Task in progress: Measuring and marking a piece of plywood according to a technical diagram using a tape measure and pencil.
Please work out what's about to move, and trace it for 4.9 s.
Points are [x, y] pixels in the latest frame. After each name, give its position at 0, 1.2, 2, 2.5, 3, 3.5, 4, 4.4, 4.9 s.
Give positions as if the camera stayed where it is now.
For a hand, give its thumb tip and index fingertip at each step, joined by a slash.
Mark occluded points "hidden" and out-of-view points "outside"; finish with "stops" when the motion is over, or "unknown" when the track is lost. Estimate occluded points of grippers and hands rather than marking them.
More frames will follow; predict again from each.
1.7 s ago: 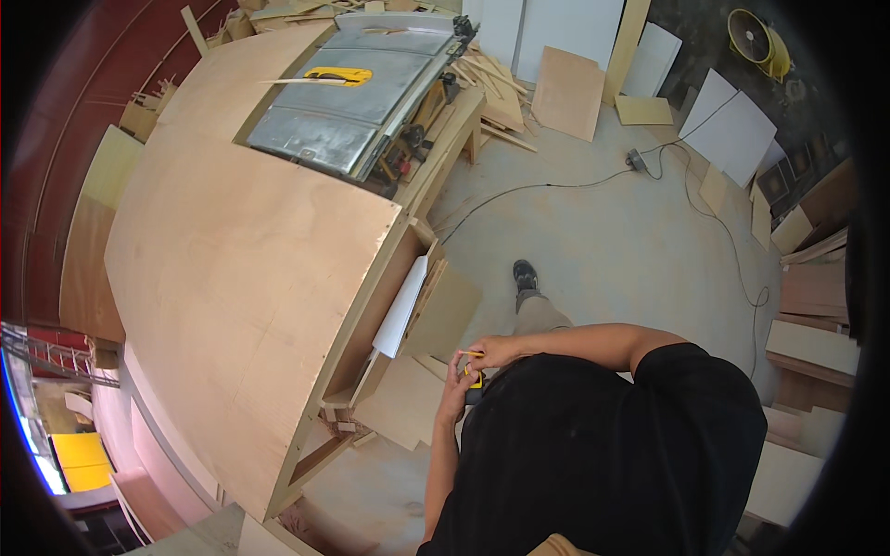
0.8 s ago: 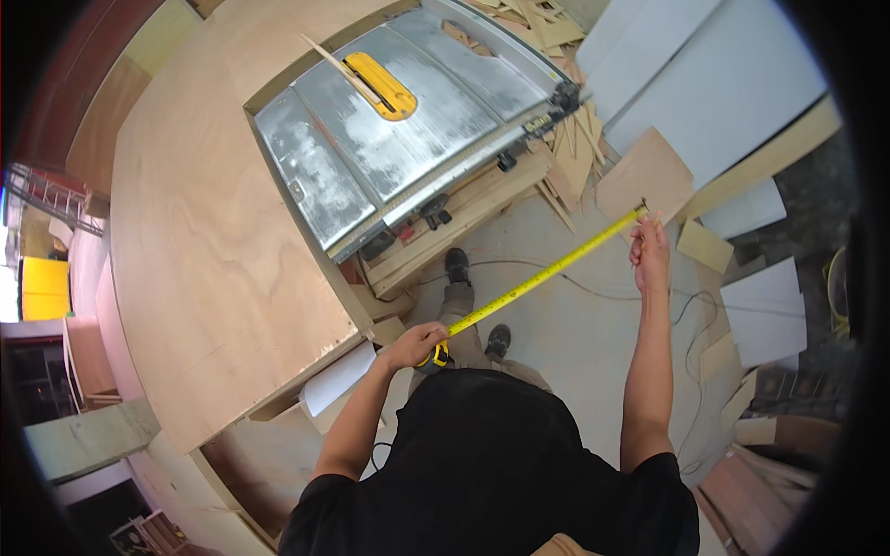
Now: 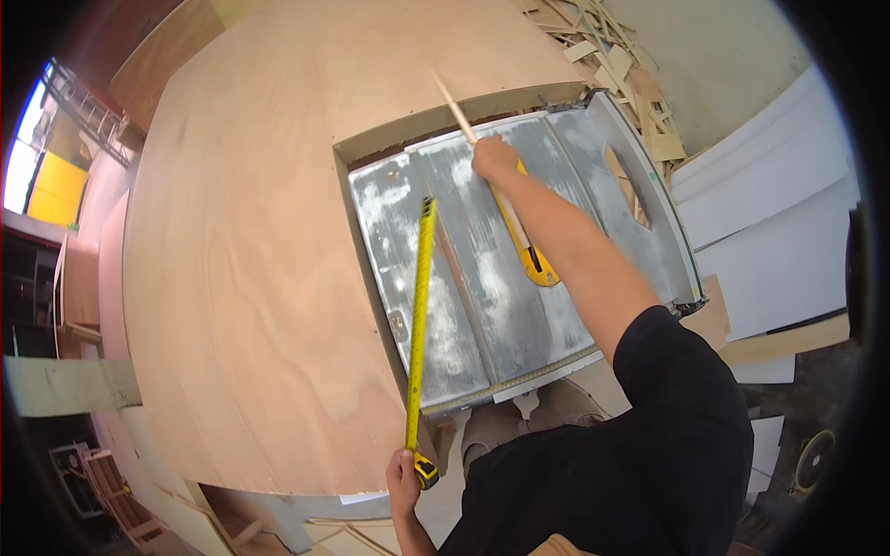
yellow tape measure: [424, 473] [431, 356] [406, 338] [404, 331] [430, 318] [450, 310] [469, 304] [479, 300] [489, 313]
pencil: hidden [607, 251] hidden hidden [592, 378] [599, 374] [606, 370] [617, 355] [613, 351]
table saw rip fence: [654, 188] [654, 188] [654, 188] [654, 188] [659, 190] [667, 188] [671, 185] [679, 185] [688, 184]
left hand: [408, 452]/[419, 454] [433, 327]/[428, 330] [416, 308]/[410, 312] [413, 303]/[407, 308] [442, 290]/[437, 292] [460, 280]/[454, 281] [477, 275]/[470, 276] [484, 271]/[479, 272] [501, 286]/[495, 287]
right hand: [475, 157]/[482, 152] [591, 252]/[592, 260] [638, 311]/[630, 306] [604, 351]/[599, 349] [616, 348]/[607, 349] [620, 343]/[603, 350] [616, 343]/[600, 350] [618, 347]/[600, 358] [608, 346]/[598, 351]

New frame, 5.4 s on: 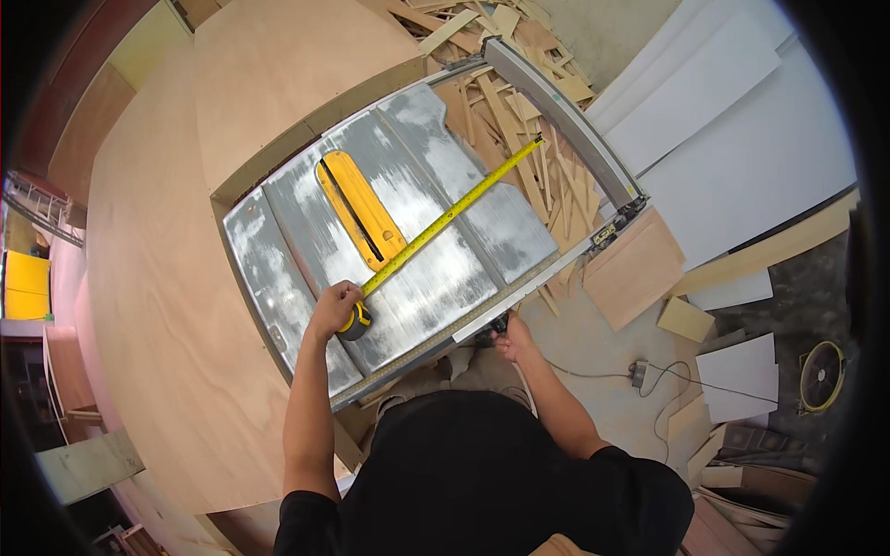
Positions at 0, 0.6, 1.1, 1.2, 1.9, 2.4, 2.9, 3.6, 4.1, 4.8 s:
yellow tape measure: [355, 321] [363, 353] [354, 370] [343, 374] [317, 442] [308, 400] [315, 312] [324, 308] [333, 302] [337, 301]
pencil: [529, 324] [549, 335] [536, 170] [525, 162] [613, 137] [600, 172] [562, 261] hidden hidden hidden
left hand: [360, 292]/[361, 297] [365, 326]/[367, 332] [358, 340]/[362, 345] [347, 345]/[352, 350] [312, 414]/[317, 415] [307, 373]/[312, 374] [320, 286]/[321, 289] [323, 279]/[326, 279] [329, 275]/[332, 275] [331, 273]/[332, 273]
right hand: [504, 311]/[497, 320] [521, 308]/[527, 332] [521, 167]/[511, 177] [514, 161]/[502, 174] [605, 133]/[615, 146] [601, 179]/[611, 172] [554, 261]/[559, 266] [495, 327]/[506, 311] [506, 319]/[498, 327] [512, 303]/[500, 318]

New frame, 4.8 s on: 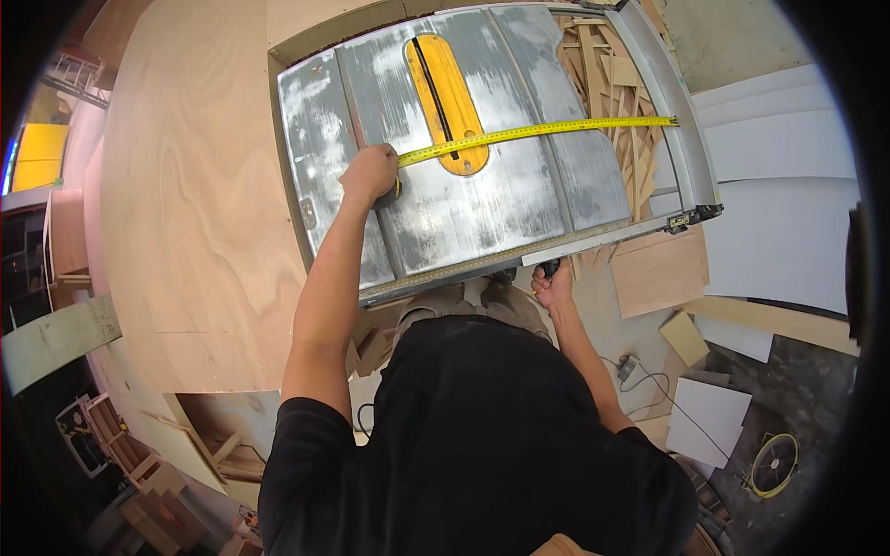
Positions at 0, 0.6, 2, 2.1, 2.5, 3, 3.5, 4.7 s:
yellow tape measure: [388, 189] [388, 189] [388, 191] [389, 190] [391, 189] [391, 194] [386, 187] [470, 443]
left hand: [391, 158]/[390, 158] [392, 159]/[391, 158] [389, 159]/[390, 160] [388, 159]/[390, 159] [388, 158]/[391, 158] [388, 160]/[391, 160] [383, 155]/[385, 157] [470, 407]/[482, 402]

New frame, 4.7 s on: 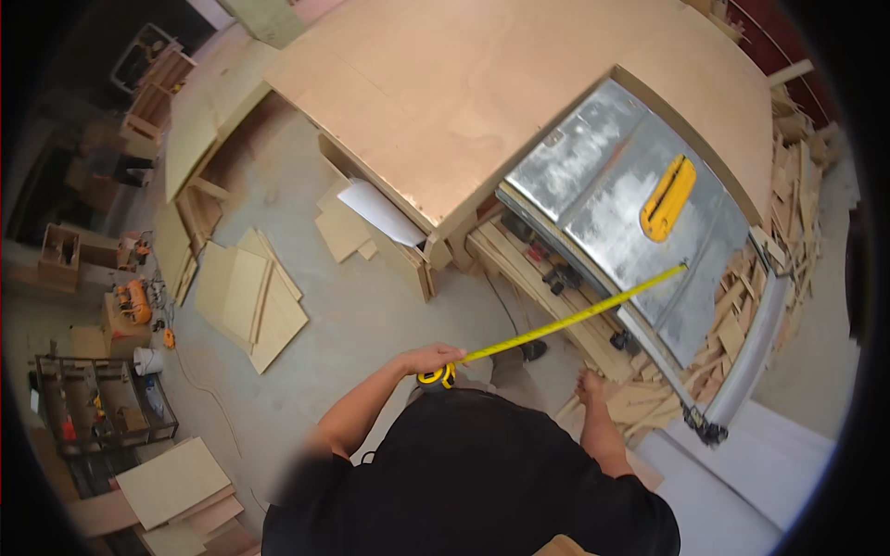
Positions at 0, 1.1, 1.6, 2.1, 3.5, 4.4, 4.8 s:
yellow tape measure: [438, 375] [495, 258] [505, 241] [505, 241] hidden hidden hidden
left hand: [463, 358]/[466, 370] [394, 343]/[388, 338] [384, 368]/[381, 371] [362, 360]/[363, 362] [242, 327]/[248, 333] [211, 133]/[214, 138] [240, 93]/[240, 99]
right hand: [582, 364]/[579, 366] [497, 253]/[498, 265] [548, 256]/[547, 256] [545, 227]/[539, 228] [288, 248]/[284, 248] [246, 122]/[252, 125] [274, 82]/[278, 84]

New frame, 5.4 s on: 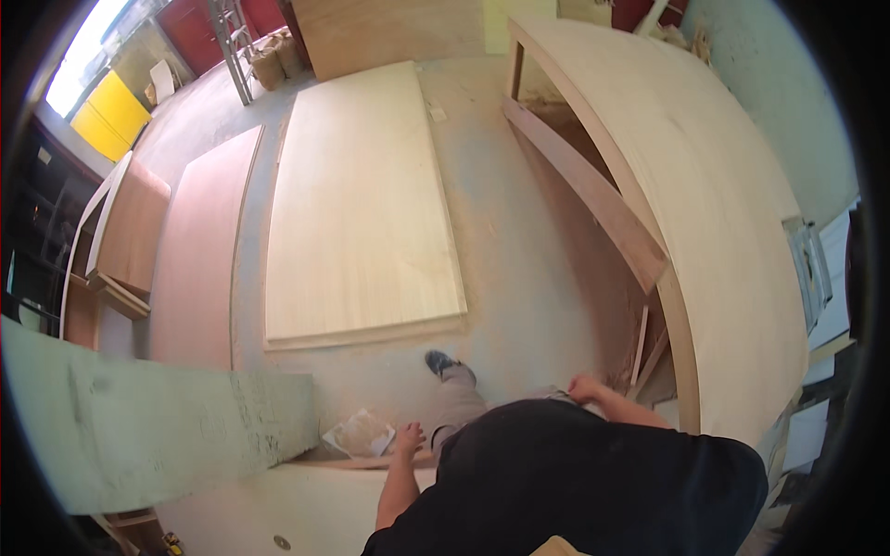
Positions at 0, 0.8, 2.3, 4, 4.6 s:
large brown plywood sheet: [392, 31] [392, 31] [392, 31] [392, 31] outside
left hand: [416, 421]/[417, 424] [246, 327]/[252, 334] [259, 110]/[260, 117] [292, 10]/[292, 9] outside
right hand: [565, 403]/[566, 400] [341, 232]/[350, 234] [349, 52]/[349, 55] [344, 44]/[343, 49] [375, 40]/[373, 45]

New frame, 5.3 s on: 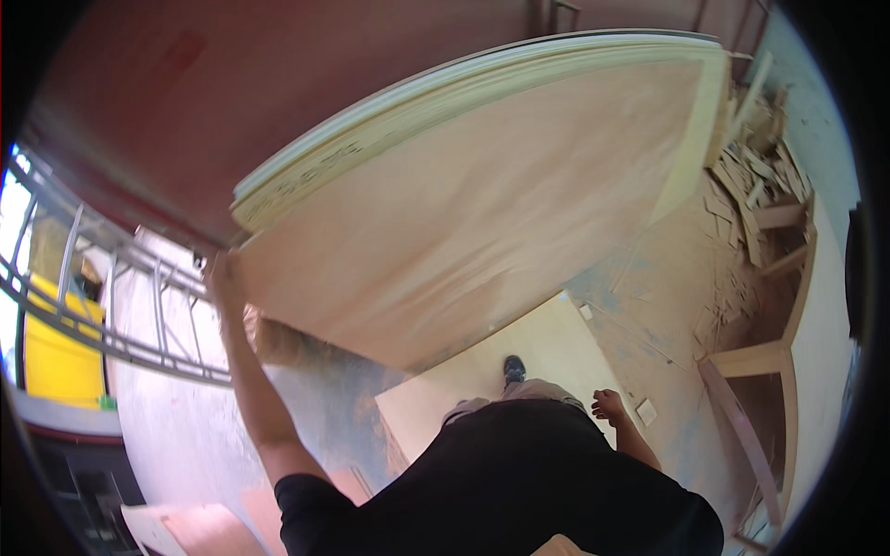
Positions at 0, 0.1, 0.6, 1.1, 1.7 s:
large brown plywood sheet: [466, 215] [458, 220] [416, 261] [382, 313] [417, 330]
left hand: [236, 253]/[234, 259] [236, 254]/[235, 259] [220, 261]/[221, 247] [229, 271]/[212, 270] [248, 346]/[244, 347]
right hand: [595, 394]/[593, 399] [597, 397]/[595, 402] [583, 426]/[581, 431] [658, 513]/[657, 508] [635, 232]/[640, 212]

